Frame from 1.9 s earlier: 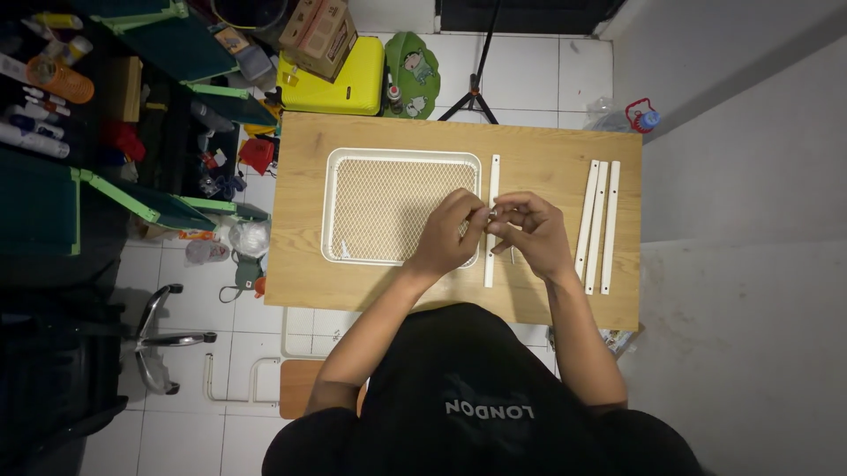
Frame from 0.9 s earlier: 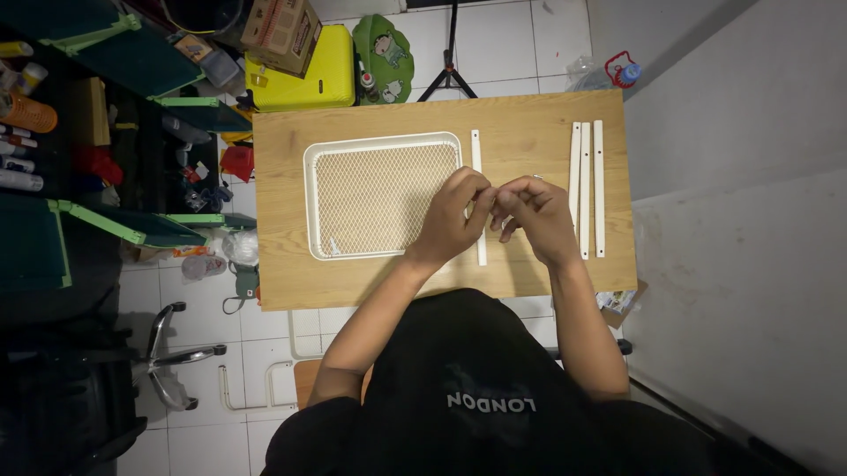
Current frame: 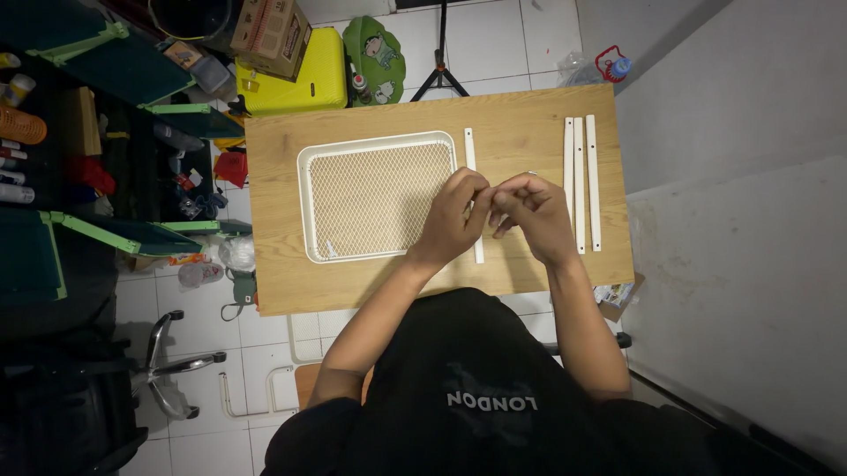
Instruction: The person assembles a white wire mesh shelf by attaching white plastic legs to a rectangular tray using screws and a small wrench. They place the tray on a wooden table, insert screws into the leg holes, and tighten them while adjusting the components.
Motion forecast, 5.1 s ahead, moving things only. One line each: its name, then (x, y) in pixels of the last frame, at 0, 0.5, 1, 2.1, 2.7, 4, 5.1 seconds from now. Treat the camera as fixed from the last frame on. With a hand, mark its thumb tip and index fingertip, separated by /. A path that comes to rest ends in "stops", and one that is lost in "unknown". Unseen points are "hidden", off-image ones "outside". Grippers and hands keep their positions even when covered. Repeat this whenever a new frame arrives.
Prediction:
white shelf leg: (472, 172) (472, 172) (472, 172) (483, 184) (511, 121) (457, 99) (480, 97)
small metal screw: (492, 190) (498, 189) (497, 188) (530, 211) (529, 196) (471, 181) (483, 185)
left hand: (491, 192)/(486, 193) (494, 190)/(489, 190) (492, 190)/(489, 192) (493, 248)/(471, 250) (497, 218)/(489, 221) (465, 208)/(456, 201) (479, 216)/(469, 209)
right hand: (498, 194)/(496, 192) (506, 194)/(502, 194) (504, 193)/(501, 189) (533, 215)/(529, 217) (533, 199)/(527, 195) (478, 181)/(472, 180) (491, 187)/(482, 180)

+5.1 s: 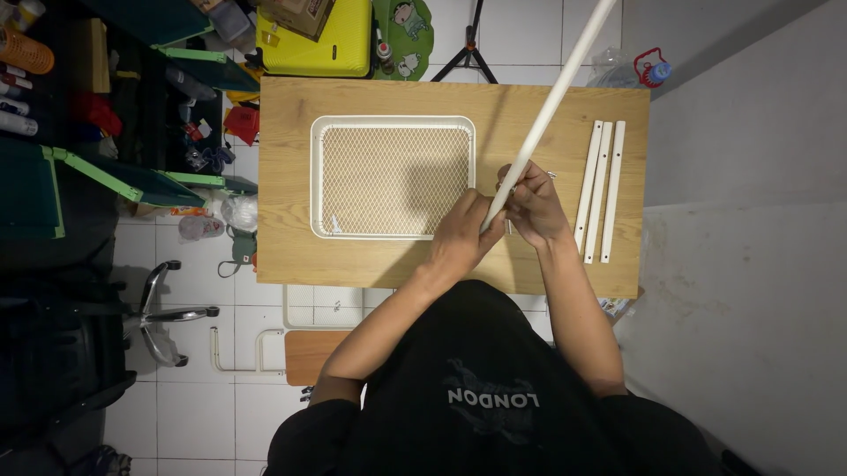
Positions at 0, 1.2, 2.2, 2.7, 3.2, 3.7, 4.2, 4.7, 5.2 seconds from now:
white wire mesh tray: (393, 177) (393, 177) (393, 177) (404, 176) (401, 174) (401, 169) (425, 139) (444, 128) (435, 129)
white shelf leg: (551, 106) (544, 106) (514, 151) (511, 164) (512, 166) (520, 161) (552, 120) (442, 107) (358, 183)
left hand: (504, 217)/(494, 208) (498, 215)/(490, 204) (469, 221)/(473, 207) (478, 223)/(474, 221) (481, 223)/(478, 222) (481, 228)/(480, 221) (466, 198)/(464, 192) (463, 194)/(470, 184) (460, 207)/(467, 200)
right hand: (521, 188)/(511, 179) (508, 184)/(519, 176) (502, 206)/(507, 202) (498, 220)/(502, 214) (500, 223)/(502, 217) (508, 218)/(509, 212) (532, 200)/(533, 189) (518, 191)/(524, 174) (468, 209)/(462, 196)

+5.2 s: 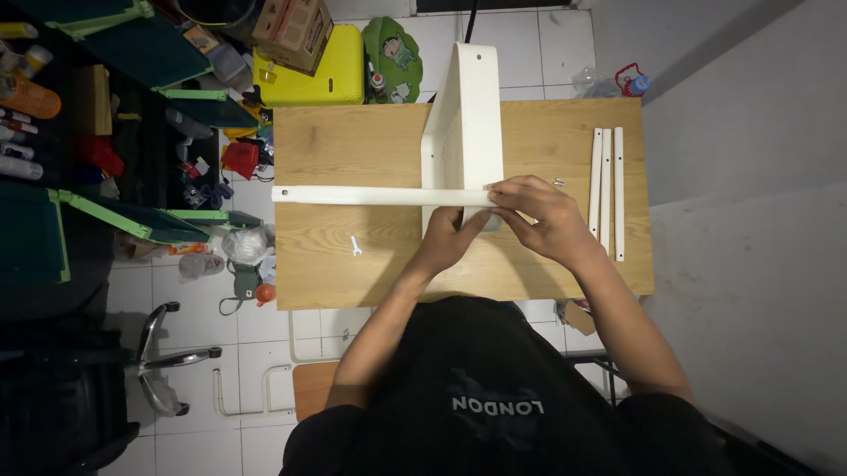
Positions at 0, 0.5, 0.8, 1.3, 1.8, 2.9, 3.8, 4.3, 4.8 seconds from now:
white shelf leg: (390, 196) (386, 214) (389, 210) (391, 211) (394, 201) stops
left hand: (485, 213)/(490, 207) (477, 226)/(479, 208) (454, 219)/(468, 205) (465, 210)/(471, 199) (467, 200)/(479, 189) (471, 204)/(484, 193) (466, 194)/(483, 189) (468, 201)/(481, 189) (468, 205)/(485, 192)
right hand: (499, 212)/(493, 199) (496, 227)/(479, 212) (493, 218)/(484, 209) (491, 217)/(482, 207) (490, 210)/(484, 199) (491, 216)/(484, 204) stops

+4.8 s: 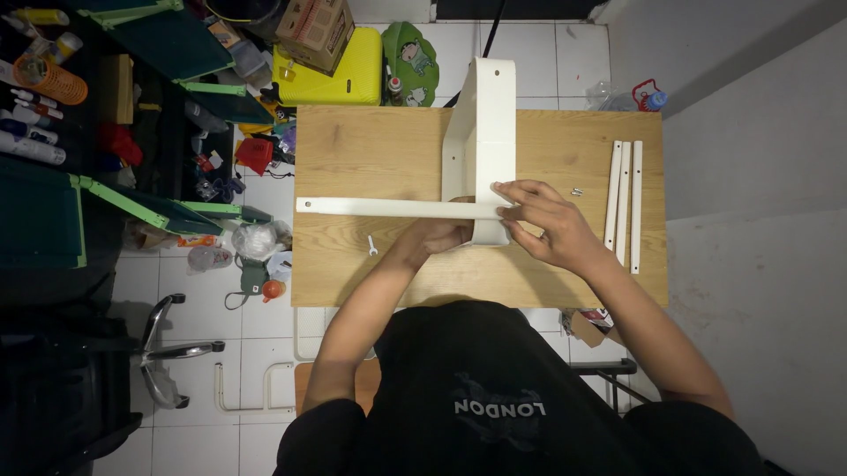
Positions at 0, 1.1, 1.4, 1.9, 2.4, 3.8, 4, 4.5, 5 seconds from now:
white wire mesh tray: (478, 152) (470, 155) (481, 155) (511, 166) (500, 171) (476, 167) stops
white shelf leg: (406, 209) (394, 214) (417, 211) (492, 197) (520, 194) (502, 187) (503, 184) (499, 183) (497, 179)
left hand: (482, 213)/(499, 201) (459, 214)/(473, 200) (485, 218)/(491, 216) (545, 227)/(553, 220) (553, 232)/(559, 225) (537, 223)/(538, 221) (531, 226)/(535, 223) stops
right hand: (507, 229)/(503, 215) (495, 229)/(488, 217) (516, 226)/(515, 215) (572, 229)/(577, 229) (572, 236)/(577, 234) (546, 226)/(551, 223) stops

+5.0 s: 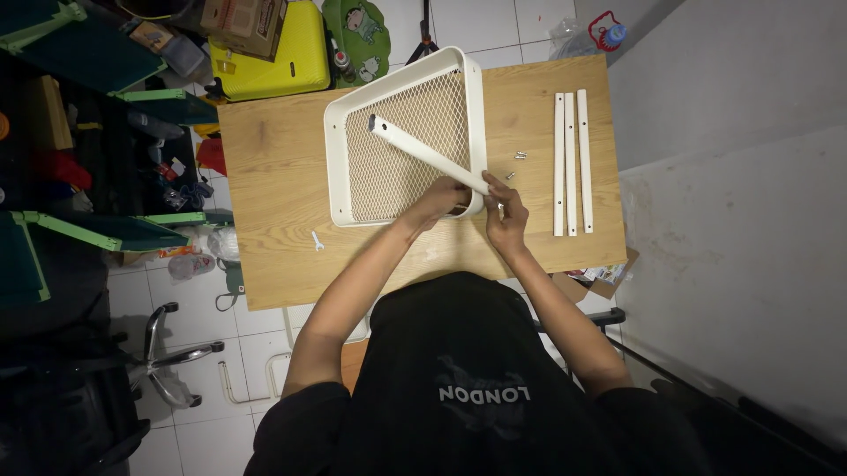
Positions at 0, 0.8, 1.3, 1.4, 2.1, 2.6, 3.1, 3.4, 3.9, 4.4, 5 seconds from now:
white wire mesh tray: (406, 143) (388, 148) (378, 154) (378, 155) (377, 153) (377, 154) (372, 157) (371, 155) stops
white shelf leg: (431, 156) (466, 144) (458, 168) (460, 174) (463, 177) (461, 178) (458, 181) (457, 179) stops
left hand: (475, 194)/(480, 193) (474, 187)/(473, 190) (460, 191)/(457, 194) (459, 192)/(456, 196) (456, 191)/(457, 192) (455, 193)/(455, 187) (451, 191)/(450, 199) (455, 192)/(454, 197) (457, 193)/(456, 198) (459, 194)/(455, 195) (457, 204)/(453, 192)
right hand: (488, 194)/(491, 192) (480, 195)/(480, 180) (467, 197)/(461, 185) (467, 197)/(463, 187) (470, 196)/(472, 179) (510, 192)/(506, 189) (468, 202)/(467, 193) (464, 194)/(467, 190) (460, 192)/(467, 190) (461, 193)/(472, 188) (517, 206)/(517, 202)

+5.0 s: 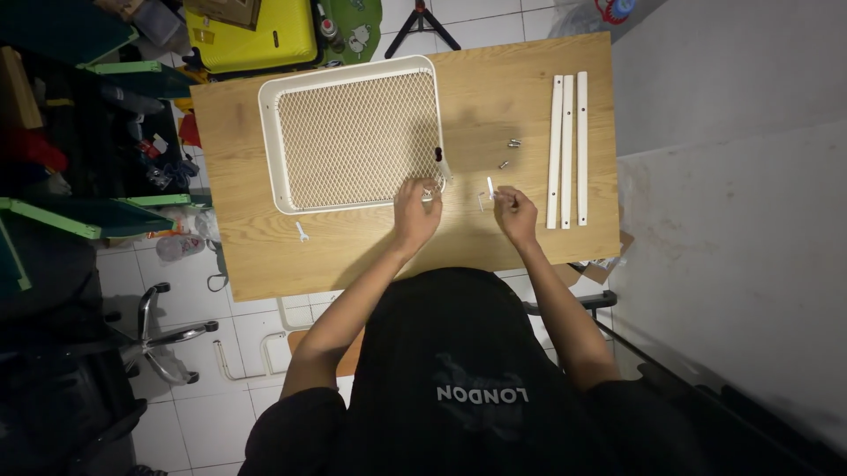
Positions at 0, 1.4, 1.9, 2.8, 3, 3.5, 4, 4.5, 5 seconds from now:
white wire mesh tray: (351, 136) (373, 166) (369, 179) (353, 176) stops
white shelf leg: (442, 164) (475, 185) (463, 216) (437, 211) stops
small metal screw: (504, 164) (504, 164) (504, 164) (504, 164) (504, 164) (504, 166) (504, 169) (503, 173) (497, 185)
left hand: (436, 194)/(432, 181) (383, 239)/(398, 228) (393, 248)/(404, 231) (506, 218)/(503, 212) (508, 172)/(506, 170) (502, 159)/(505, 145) (529, 152)/(531, 146) (504, 179)/(503, 168) (490, 190)/(493, 179)
right hand: (500, 194)/(500, 189) (450, 209)/(453, 201) (444, 222)/(450, 205) (513, 204)/(516, 191) (523, 187)/(520, 176) (535, 176)/(529, 168) (539, 165)/(537, 157) (518, 171)/(511, 171) (502, 194)/(502, 183)

